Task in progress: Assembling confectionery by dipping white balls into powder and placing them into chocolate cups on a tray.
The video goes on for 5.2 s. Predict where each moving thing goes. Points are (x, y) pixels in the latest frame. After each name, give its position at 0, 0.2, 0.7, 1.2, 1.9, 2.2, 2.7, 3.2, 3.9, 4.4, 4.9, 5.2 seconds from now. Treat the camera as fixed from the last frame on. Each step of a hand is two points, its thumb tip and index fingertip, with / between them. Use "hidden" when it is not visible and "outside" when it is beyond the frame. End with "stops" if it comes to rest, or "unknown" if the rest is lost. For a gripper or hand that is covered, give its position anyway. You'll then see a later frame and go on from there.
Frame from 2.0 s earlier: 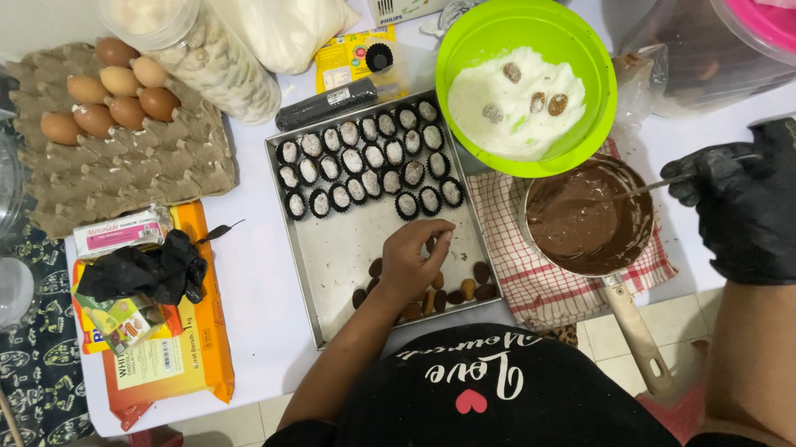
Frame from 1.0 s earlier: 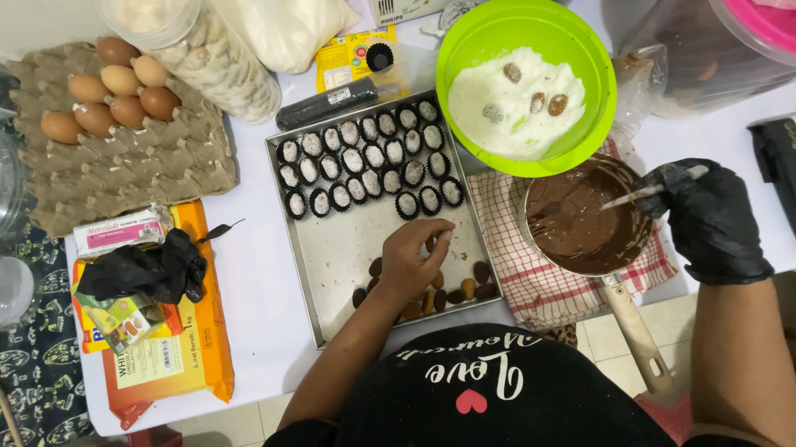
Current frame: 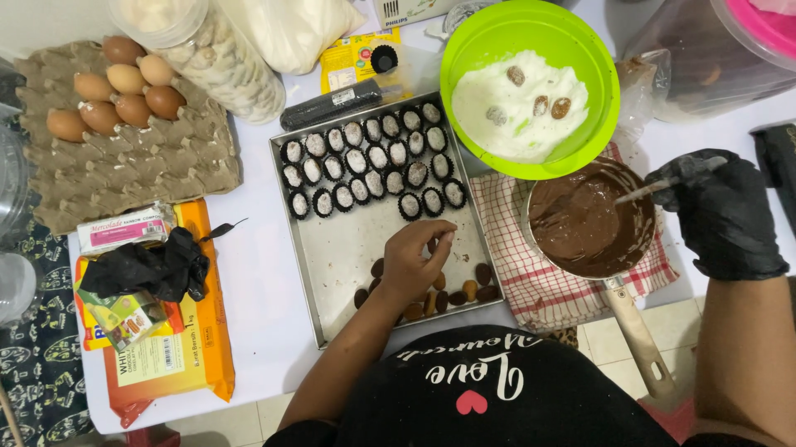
metal fork: (647, 190) (644, 195) (642, 204) (637, 221) (647, 220) (638, 218) (637, 215) (657, 195) (650, 114) (695, 176) (643, 214) (613, 212)
chocolate-dipped oval sweet: hidden hidden hidden hidden hidden hidden hidden (587, 190) (540, 105) (528, 108) stops
right hand: (680, 160)/(676, 175) (669, 193)/(662, 180) (664, 175)/(654, 186) (675, 192)/(669, 201) (691, 184)/(670, 214) (687, 206)/(670, 212) (683, 201)/(670, 209) (722, 188)/(723, 200) (722, 98)/(721, 112) outside/(782, 190) (675, 208)/(663, 202) (693, 144)/(729, 125)

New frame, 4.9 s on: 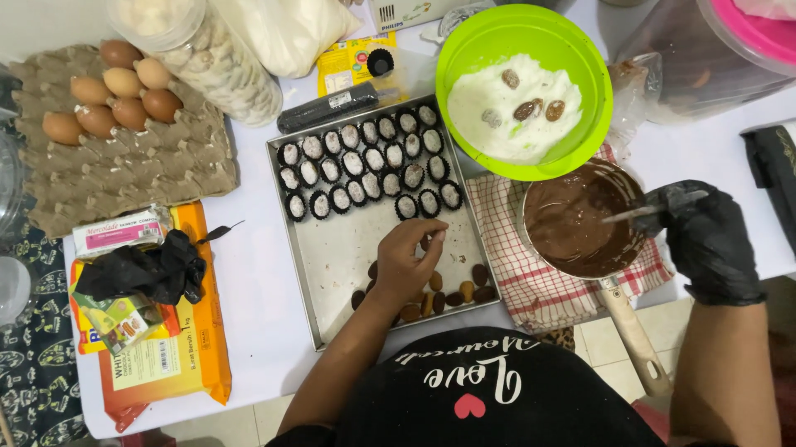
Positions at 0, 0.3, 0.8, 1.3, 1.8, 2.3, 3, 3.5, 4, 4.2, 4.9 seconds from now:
metal fork: (637, 212) (610, 213) stops
right hand: (669, 209)/(658, 203) (686, 145)/(721, 126) (486, 87)/(470, 81) (498, 100)/(477, 74) (493, 102)/(503, 109) (535, 135)/(545, 134) (495, 160)/(502, 123) (506, 124)/(506, 114) (475, 155)/(486, 125) (495, 144)/(503, 124) (525, 120)/(523, 98)

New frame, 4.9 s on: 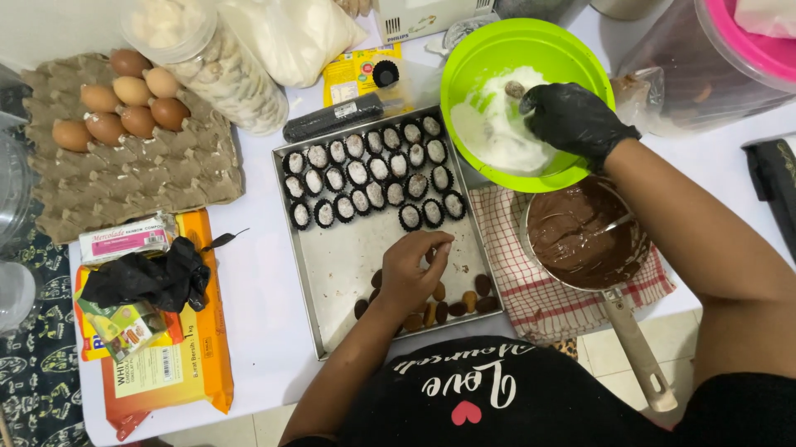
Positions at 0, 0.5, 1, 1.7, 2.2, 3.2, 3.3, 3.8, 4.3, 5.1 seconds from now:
black paper cup: hidden hidden hidden hidden (383, 63) (409, 218) (407, 216) (402, 213) stops
left hand: (447, 242)/(453, 239) (446, 241)/(452, 239) (386, 120)/(385, 119) (371, 72)/(370, 57) (367, 60)/(372, 60) (400, 216)/(394, 210) (399, 215)/(393, 208) (401, 210)/(394, 195) stops
right hand: (528, 131)/(526, 110) (521, 127)/(524, 112) (511, 110)/(535, 123) (534, 106)/(527, 113) (536, 125)/(530, 124) (531, 113)/(532, 104) (529, 113)/(530, 105) (489, 142)/(496, 129) (492, 143)/(493, 132) (531, 149)/(505, 126)

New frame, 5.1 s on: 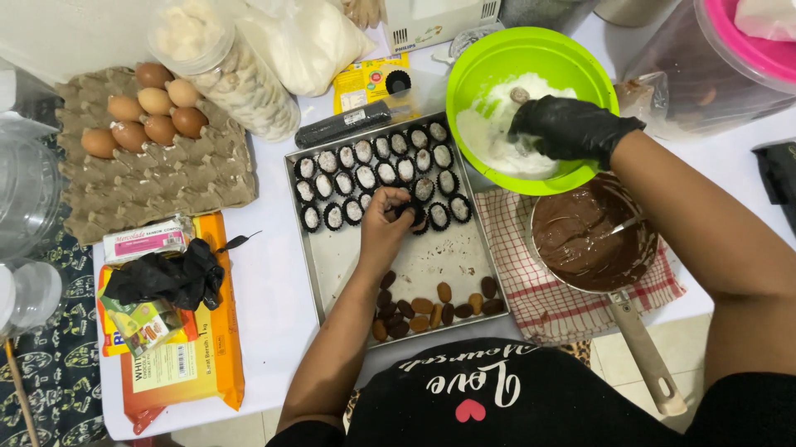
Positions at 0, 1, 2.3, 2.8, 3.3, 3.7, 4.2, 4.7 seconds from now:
powder-coated oval sweet: (506, 139) (506, 139) (511, 138) (527, 123) (523, 93) (495, 120) (488, 123) (488, 122)
black paper cup: (404, 214) (405, 214) (416, 203) (430, 178) (479, 126) (485, 122) stops
left hand: (409, 211)/(405, 197) (409, 212)/(405, 199) (408, 202)/(416, 183) (413, 176)/(428, 161) (458, 119)/(470, 113) (473, 131)/(480, 111) stops
right hand: (537, 150)/(510, 128) (519, 126)/(525, 119) (505, 145)/(506, 132) (525, 120)/(517, 113) (523, 97)/(535, 84) (488, 119)/(494, 107) (495, 111)/(493, 109) (512, 106)/(498, 101)

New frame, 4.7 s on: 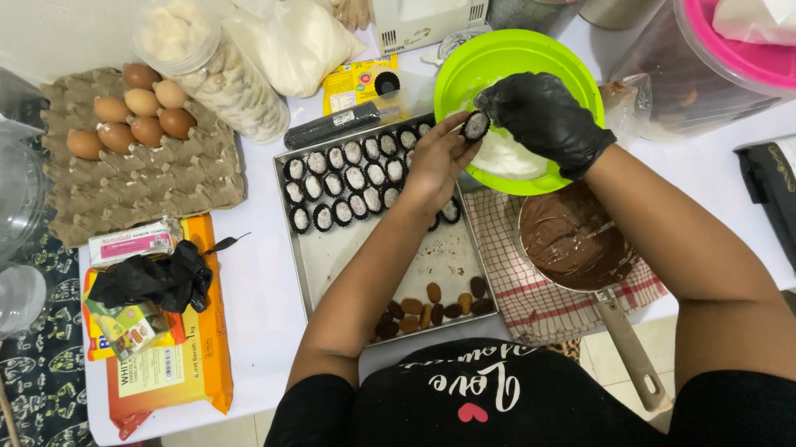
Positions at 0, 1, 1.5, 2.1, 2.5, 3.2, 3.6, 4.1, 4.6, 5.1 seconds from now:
powder-coated oval sweet: (475, 125) (369, 225) (382, 222) stops
black paper cup: (475, 125) (369, 225) (383, 223) stops
left hand: (460, 138)/(467, 116) (364, 243)/(359, 226) (377, 242)/(374, 231) (377, 231)/(371, 230) (392, 279)/(392, 267) (378, 294)/(373, 268) (371, 220)/(363, 210) (377, 87)/(366, 76) (377, 87)/(367, 77) (360, 75)/(362, 73)
right hand: (500, 110)/(486, 105) (517, 123)/(513, 123) (518, 126)/(520, 129) (532, 125)/(524, 96) (485, 169)/(467, 133) (479, 138)/(478, 119) (472, 135)/(475, 125) (475, 132)/(467, 123) (471, 119)/(484, 132) (477, 117)/(472, 118)

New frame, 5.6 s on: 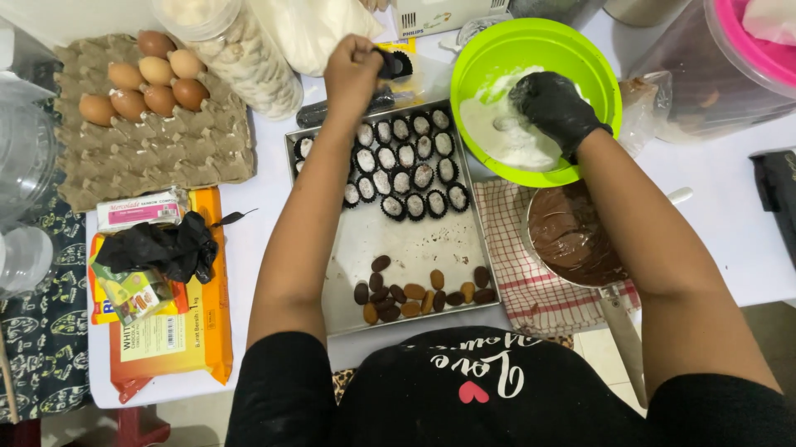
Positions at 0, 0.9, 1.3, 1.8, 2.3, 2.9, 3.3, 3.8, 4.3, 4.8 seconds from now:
chocolate-dipped oval sweet: (502, 123) hidden hidden (520, 134) (516, 135) (510, 136) (506, 136) (515, 114) (435, 192) (432, 199)
black paper cup: (383, 62) (417, 209) (425, 212) (421, 211) (432, 207) stops
left hand: (373, 64)/(377, 57) (422, 209)/(429, 199) (427, 211)/(435, 201) (424, 209)/(435, 201) (427, 209)/(432, 193) (426, 209)/(435, 194) (424, 208)/(430, 193) (424, 208)/(426, 189) stops
right hand: (520, 98)/(516, 105) (519, 121)/(521, 119) (481, 137)/(498, 108) (492, 111)/(504, 125) (511, 131)/(500, 105) (486, 130)/(484, 119) (490, 127)/(509, 124) (510, 118)/(510, 105) (437, 195)/(442, 162) (437, 199)/(431, 170)

